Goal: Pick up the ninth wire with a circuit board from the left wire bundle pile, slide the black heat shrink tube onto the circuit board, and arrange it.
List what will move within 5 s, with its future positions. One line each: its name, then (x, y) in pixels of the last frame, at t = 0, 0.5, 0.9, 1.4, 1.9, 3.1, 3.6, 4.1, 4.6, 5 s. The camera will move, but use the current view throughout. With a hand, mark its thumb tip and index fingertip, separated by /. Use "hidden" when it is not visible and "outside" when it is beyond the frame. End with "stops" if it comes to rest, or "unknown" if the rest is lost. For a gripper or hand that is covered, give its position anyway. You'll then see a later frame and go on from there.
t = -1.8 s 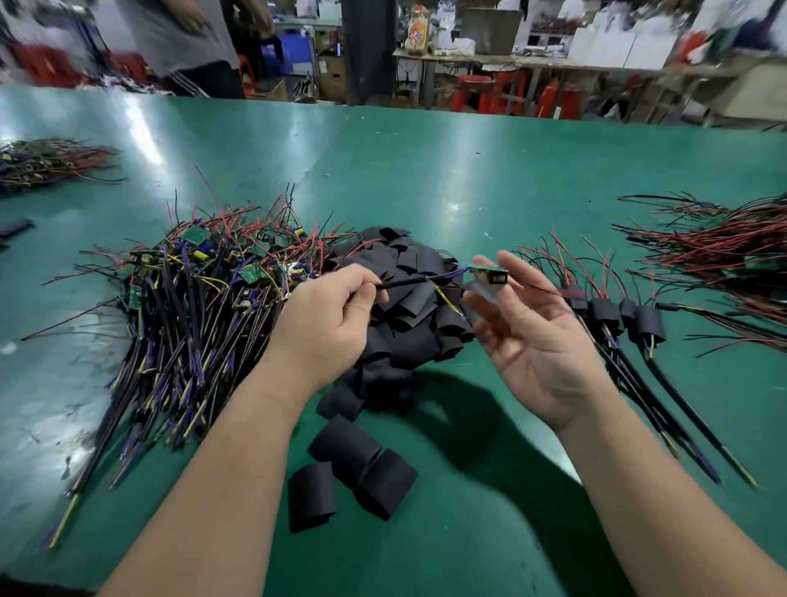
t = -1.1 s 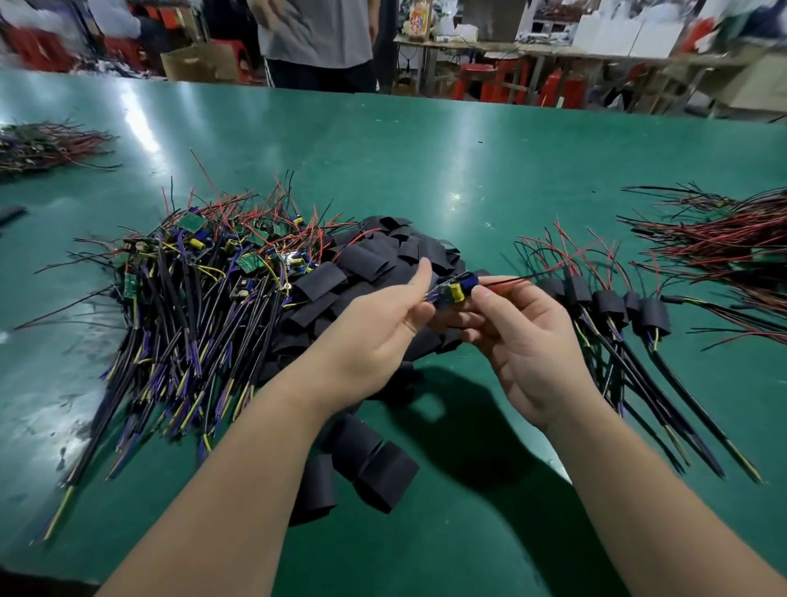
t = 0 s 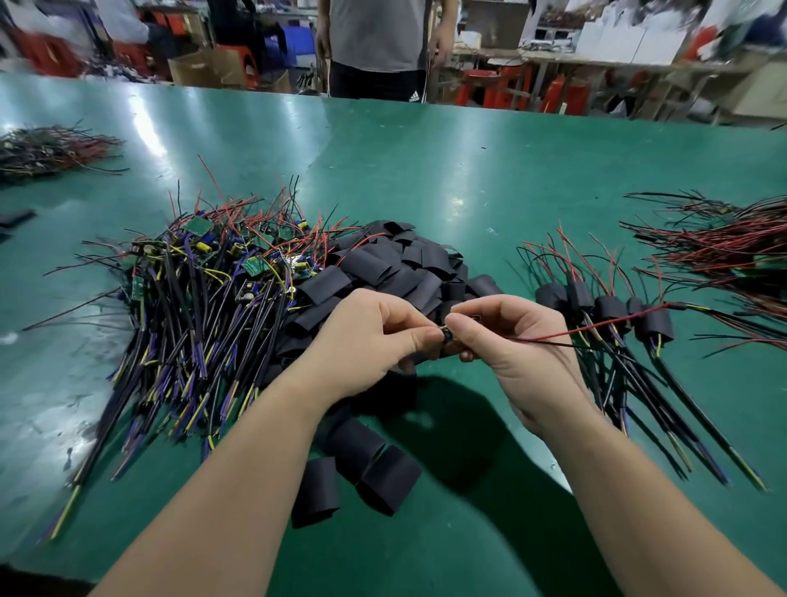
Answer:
wire with circuit board: (448, 332) (413, 287) (409, 279) (404, 273) (382, 254) (412, 285) (415, 295) (427, 303) (435, 321) (445, 302)
black heat shrink tube: (389, 479) (418, 421) (440, 380) (464, 332) (512, 309) (564, 283) (541, 290) (480, 296) (455, 319) (467, 303)
black heat shrink tube: (352, 446) (345, 433) (380, 411) (418, 387) stops
left hand: (438, 330)/(440, 336) (398, 288)/(396, 309) (389, 282)/(386, 301) (383, 276)/(382, 298) (363, 259)/(364, 281) (390, 289)/(386, 305) (394, 299)/(392, 316) (408, 304)/(399, 327) (417, 321)/(402, 344) (425, 302)/(430, 292)
right hand: (442, 322)/(451, 314) (326, 525)/(292, 479) (416, 406)/(383, 377) (460, 353)/(501, 359) (490, 309)/(516, 303) (577, 264)/(542, 268) (545, 275)/(542, 280) (476, 312)/(482, 278) (445, 339)/(455, 302) (473, 305)/(458, 290)

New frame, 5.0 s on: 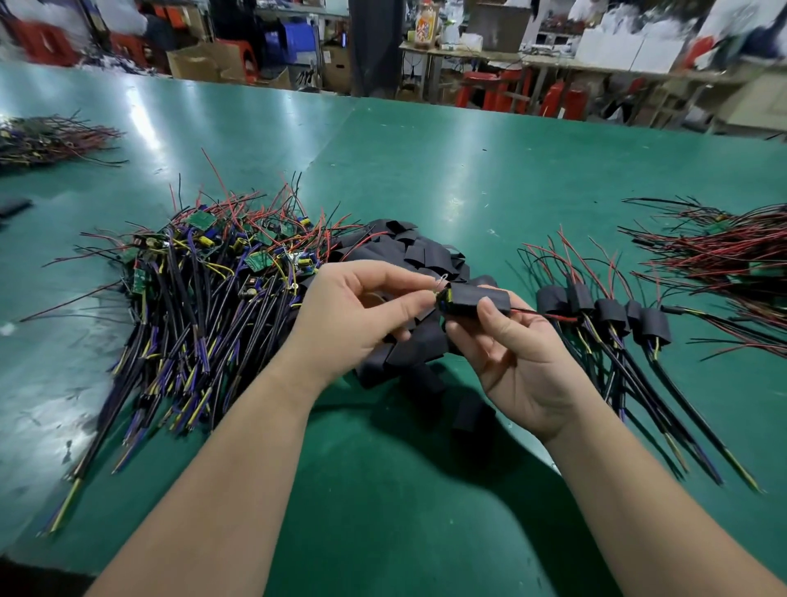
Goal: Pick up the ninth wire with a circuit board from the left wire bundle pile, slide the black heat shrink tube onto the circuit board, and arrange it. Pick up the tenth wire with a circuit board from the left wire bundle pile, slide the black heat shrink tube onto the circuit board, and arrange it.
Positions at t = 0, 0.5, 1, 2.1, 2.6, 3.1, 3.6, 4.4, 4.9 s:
wire with circuit board: (455, 299) (466, 289) (456, 301) (583, 304) (559, 306) stops
wire with circuit board: hidden hidden hidden hidden (281, 244) (445, 273) (459, 306) (454, 310) (426, 302)
black heat shrink tube: (476, 302) (479, 292) (466, 304) (583, 299) (557, 301) stops
left hand: (432, 300)/(437, 290) (430, 283)/(447, 277) (410, 293)/(432, 286) (307, 296)/(298, 260) (271, 264)/(263, 213) (382, 276)/(397, 224) (432, 333)/(446, 296) (437, 324)/(437, 327) (416, 318)/(413, 326)
right hand: (480, 304)/(464, 289) (498, 288)/(480, 282) (468, 312)/(463, 292) (568, 311)/(573, 274) (553, 306)/(544, 283) (431, 333)/(442, 283) (470, 310)/(476, 304) (471, 307)/(475, 309) (460, 431)/(483, 399)

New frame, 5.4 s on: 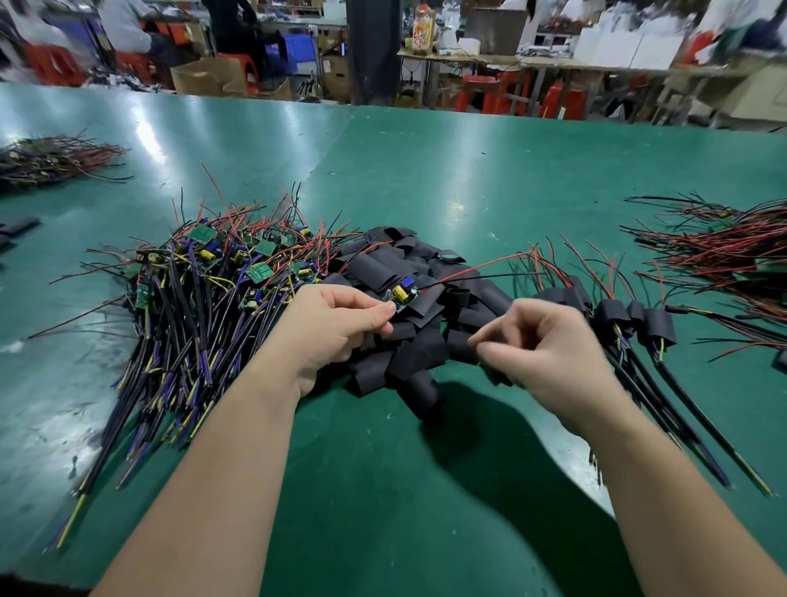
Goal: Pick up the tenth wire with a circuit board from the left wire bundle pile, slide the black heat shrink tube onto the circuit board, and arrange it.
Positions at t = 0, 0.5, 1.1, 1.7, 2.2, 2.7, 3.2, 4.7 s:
black heat shrink tube: (494, 364) (598, 270) (587, 274) (600, 259) (600, 261) (588, 306) hidden hidden
black heat shrink tube: (510, 359) (510, 359) (510, 359) (510, 359) (510, 359) (510, 359) (499, 368) (587, 267)
left hand: (392, 308)/(388, 324) (387, 303)/(387, 317) (403, 319)/(403, 332) (402, 317)/(400, 332) (401, 315)/(399, 331) stops
right hand: (484, 353)/(520, 356) (634, 257)/(606, 254) (591, 265)/(615, 264) (599, 262)/(630, 248) (604, 259)/(634, 251) (568, 297)/(584, 278) (463, 384)/(466, 367) (582, 272)/(595, 262)

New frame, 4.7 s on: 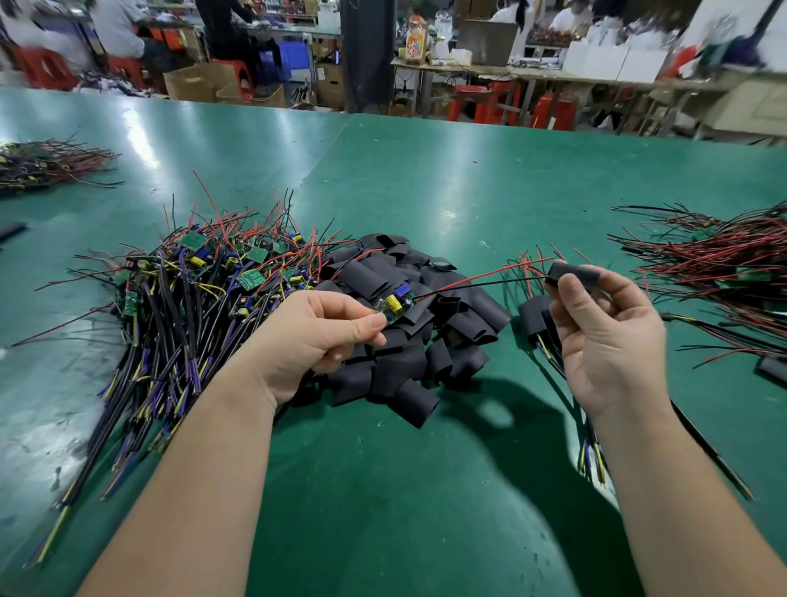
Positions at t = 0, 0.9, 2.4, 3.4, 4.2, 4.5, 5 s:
wire with circuit board: (396, 300) (408, 320) (427, 350) (425, 341) (433, 332) (434, 325) (434, 333)
black heat shrink tube: (573, 276) (591, 271) (464, 338) (453, 336) (450, 327) (451, 321) (440, 331)
left hand: (385, 322)/(387, 334) (392, 339)/(384, 354) (419, 375)/(404, 381) (410, 359)/(401, 368) (419, 350)/(410, 366) (424, 334)/(414, 362) (422, 337)/(412, 361)
right hand: (568, 281)/(581, 271) (586, 278)/(603, 263) (473, 355)/(453, 327) (478, 308)/(436, 305) (488, 299)/(450, 309) (481, 307)/(450, 307) (466, 314)/(438, 314)

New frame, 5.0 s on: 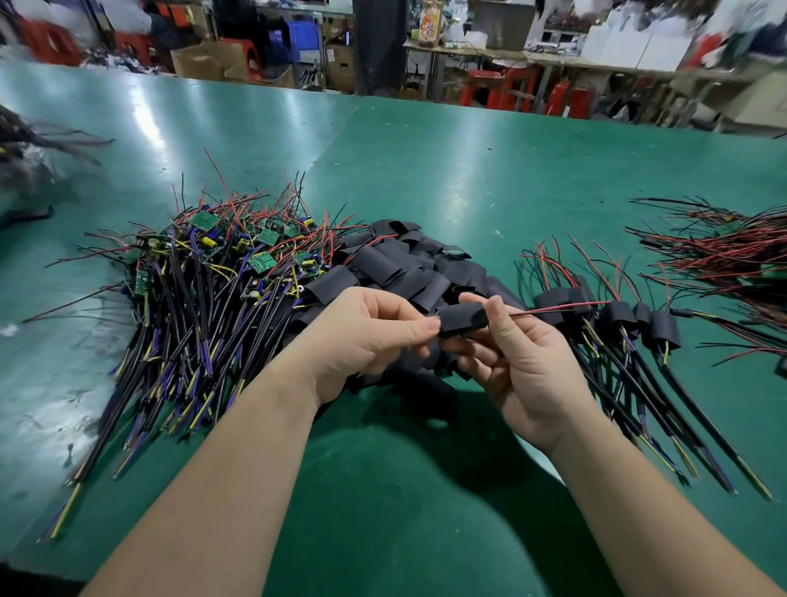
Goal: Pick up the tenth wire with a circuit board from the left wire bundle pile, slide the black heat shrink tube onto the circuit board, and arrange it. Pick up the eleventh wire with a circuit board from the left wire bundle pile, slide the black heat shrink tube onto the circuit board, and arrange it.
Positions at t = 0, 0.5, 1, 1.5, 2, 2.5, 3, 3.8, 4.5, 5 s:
wire with circuit board: (455, 320) (498, 298) (560, 307) (547, 314) (552, 311) (562, 307) stops
wire with circuit board: hidden hidden hidden hidden (287, 243) (446, 314) (467, 315) (461, 319) (441, 300) (421, 290)
black heat shrink tube: (462, 319) (503, 296) (560, 305) (547, 311) (553, 308) (563, 304) stops
left hand: (440, 324)/(429, 349) (429, 299)/(431, 322) (310, 298)/(286, 260) (274, 292)/(260, 252) (294, 243)/(281, 233) (438, 330)/(451, 264) (439, 340)/(444, 311) (465, 343)/(463, 338) (429, 314)/(429, 319) (409, 301)/(408, 310)
right hand: (485, 303)/(455, 302) (514, 292)/(510, 280) (563, 306)/(567, 278) (540, 311)/(535, 296) (523, 310)/(512, 304) (463, 321)/(461, 304) (482, 303)/(484, 310) (473, 309)/(478, 312) (473, 327)/(481, 311) (464, 343)/(492, 350)

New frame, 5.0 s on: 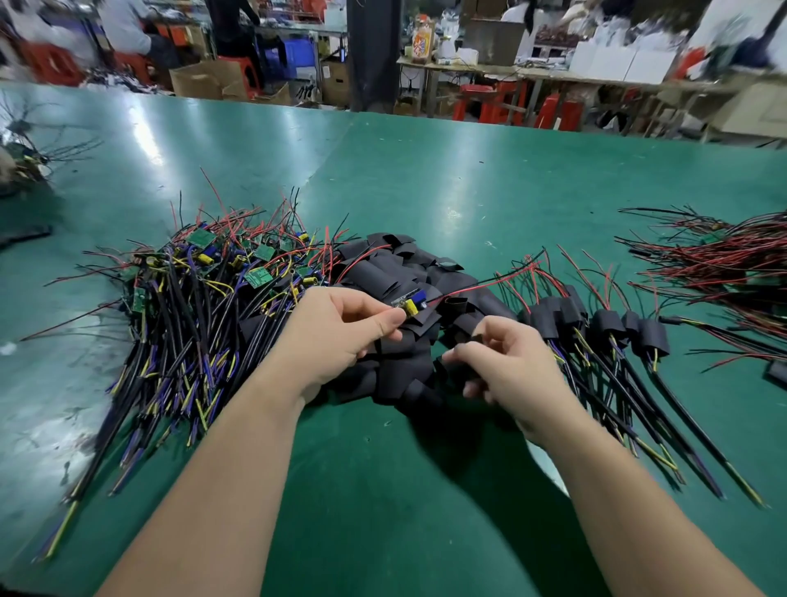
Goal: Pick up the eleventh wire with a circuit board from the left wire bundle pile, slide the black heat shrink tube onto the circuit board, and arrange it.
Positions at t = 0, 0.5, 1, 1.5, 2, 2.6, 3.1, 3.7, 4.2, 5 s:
wire with circuit board: (413, 303) (402, 305) (408, 314) (413, 324) (451, 332) (443, 339) (445, 338) (447, 337) (443, 339) (567, 295)
black heat shrink tube: (460, 369) (544, 326) (583, 293) (567, 297) (482, 328) (460, 335) (455, 337) (454, 336) (446, 338) (567, 291)
left hand: (401, 313)/(400, 323) (390, 313)/(392, 327) (394, 326)/(390, 340) (403, 333)/(400, 346) (436, 345)/(436, 361) (437, 346)/(427, 369) (437, 342)/(424, 364) (439, 349)/(428, 369) (434, 352)/(426, 369) (296, 270)/(296, 262)
right hand: (457, 354)/(484, 360) (522, 306)/(531, 311) (610, 269)/(589, 283) (589, 268)/(568, 285) (472, 329)/(476, 308) (467, 334)/(447, 316) (447, 338)/(441, 326) (453, 342)/(442, 325) (472, 312)/(430, 299) (574, 285)/(577, 279)

